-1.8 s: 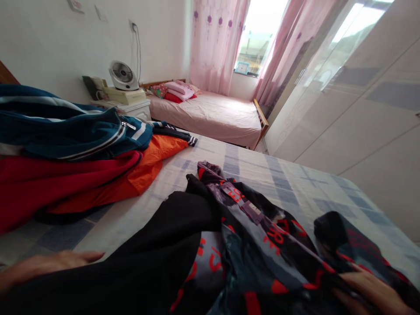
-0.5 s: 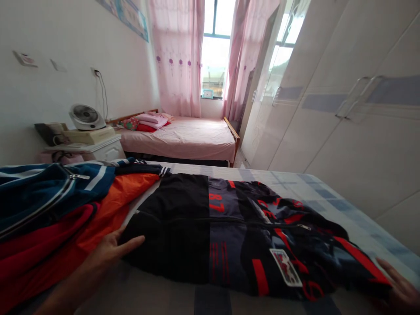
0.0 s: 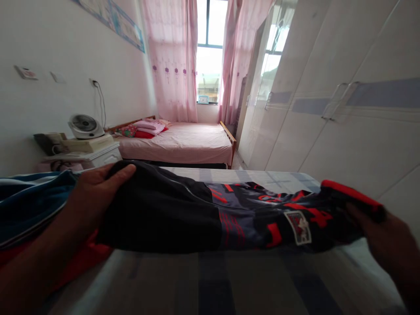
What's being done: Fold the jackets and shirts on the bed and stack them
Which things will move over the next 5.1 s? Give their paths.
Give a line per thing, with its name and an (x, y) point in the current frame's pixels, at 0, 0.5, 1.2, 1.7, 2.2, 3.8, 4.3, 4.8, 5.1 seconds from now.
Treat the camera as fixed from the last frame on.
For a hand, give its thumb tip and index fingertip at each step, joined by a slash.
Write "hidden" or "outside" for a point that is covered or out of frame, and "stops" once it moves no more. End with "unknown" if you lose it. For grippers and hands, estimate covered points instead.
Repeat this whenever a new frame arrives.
black and gray hooded jacket with red lettering: (233, 238) (231, 251) (220, 241) (219, 265) (223, 248) (227, 269) (228, 249) (229, 141) (230, 217)

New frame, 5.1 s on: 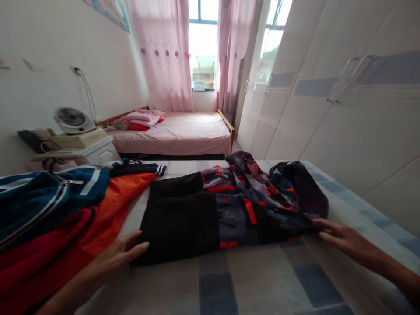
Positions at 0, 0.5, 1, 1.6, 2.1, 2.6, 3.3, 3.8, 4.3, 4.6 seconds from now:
black and gray hooded jacket with red lettering: (230, 210) (230, 211) (228, 223) (234, 218) (233, 214) (229, 218) (229, 221) (228, 221) (229, 222) (224, 221)
left hand: (147, 240)/(148, 234) (144, 243)/(150, 230) (145, 255)/(145, 247) (160, 200)/(154, 207) (155, 197)/(149, 197) (147, 191)/(148, 192) (163, 230)/(159, 223) (148, 240)/(154, 238) (141, 251)/(138, 222) (169, 258)/(178, 233)
right hand: (317, 227)/(308, 222) (312, 216)/(304, 215) (310, 222)/(306, 220) (253, 237)/(244, 231) (232, 246)/(222, 239) (232, 254)/(220, 243) (290, 215)/(289, 204) (303, 224)/(301, 224) (310, 214)/(304, 204) (280, 211)/(277, 197)

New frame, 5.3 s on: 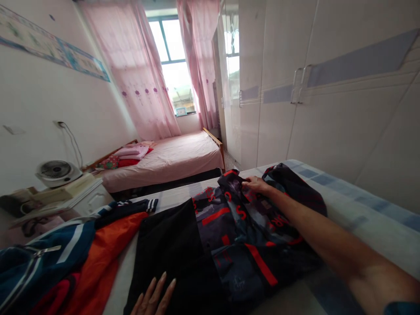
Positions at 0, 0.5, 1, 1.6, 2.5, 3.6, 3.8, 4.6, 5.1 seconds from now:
black and gray hooded jacket with red lettering: (223, 245) (222, 256) (226, 248) (230, 254) (228, 255) (233, 246) (235, 247) (234, 244) (232, 243)
right hand: (244, 184)/(244, 186) (221, 245)/(213, 244) (292, 240)/(277, 227) (303, 237)/(299, 237) (294, 228)/(285, 227) (279, 243)/(266, 233) (274, 226)/(265, 218) (249, 180)/(249, 179) (242, 179)/(239, 179)

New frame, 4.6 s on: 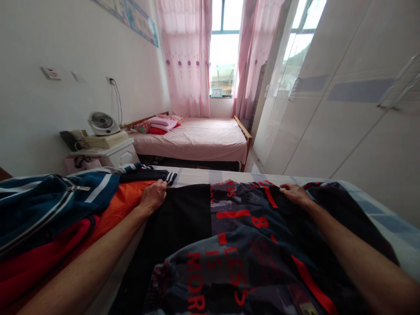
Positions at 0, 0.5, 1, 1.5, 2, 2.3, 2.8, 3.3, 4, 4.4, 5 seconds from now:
black and gray hooded jacket with red lettering: (243, 249) (242, 248) (250, 274) (246, 275) (242, 268) (244, 265) (241, 271) (233, 258) (247, 261) (250, 274) (245, 276)
left hand: (165, 189)/(168, 187) (171, 192)/(172, 190) (145, 246)/(155, 243) (189, 245)/(194, 224) (214, 271)/(211, 234) (214, 272)/(211, 235) (209, 262)/(205, 237) unknown
right hand: (279, 188)/(278, 186) (272, 183)/(269, 182) (318, 240)/(313, 235) (278, 204)/(271, 201) (234, 209)/(231, 209) (255, 183)/(251, 181) (290, 234)/(276, 220) (308, 217)/(303, 206) (311, 221)/(306, 214) (310, 222)/(305, 214) (325, 257)/(302, 239)

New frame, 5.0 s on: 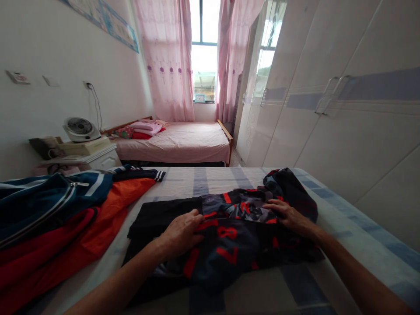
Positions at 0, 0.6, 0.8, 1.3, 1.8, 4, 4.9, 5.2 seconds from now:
black and gray hooded jacket with red lettering: (223, 236) (218, 230) (216, 230) (218, 232) (221, 230) (225, 228) (214, 234) (216, 230)
left hand: (201, 236)/(209, 223) (167, 214)/(163, 204) (158, 209)/(153, 196) (165, 229)/(168, 214) (167, 247)/(170, 226) (190, 247)/(196, 224) unknown
right hand: (277, 217)/(264, 209) (262, 193)/(262, 197) (258, 186)/(259, 190) (260, 186)/(265, 183) (256, 188)/(259, 178) unknown

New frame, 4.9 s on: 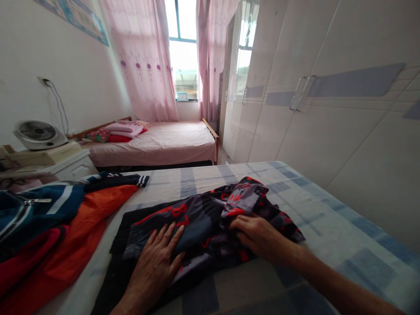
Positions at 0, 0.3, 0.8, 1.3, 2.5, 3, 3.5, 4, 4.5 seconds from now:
black and gray hooded jacket with red lettering: (203, 234) (205, 230) (200, 234) (211, 228) (146, 265) (155, 254) (198, 212) (209, 229) (206, 230)
right hand: (242, 228)/(232, 226) (238, 231)/(227, 226) (271, 196)/(273, 203) (264, 202)/(259, 202) (111, 234)/(108, 233) (171, 199)/(175, 202) (233, 208)/(231, 215) (249, 236)/(244, 224) (216, 238)/(212, 216)

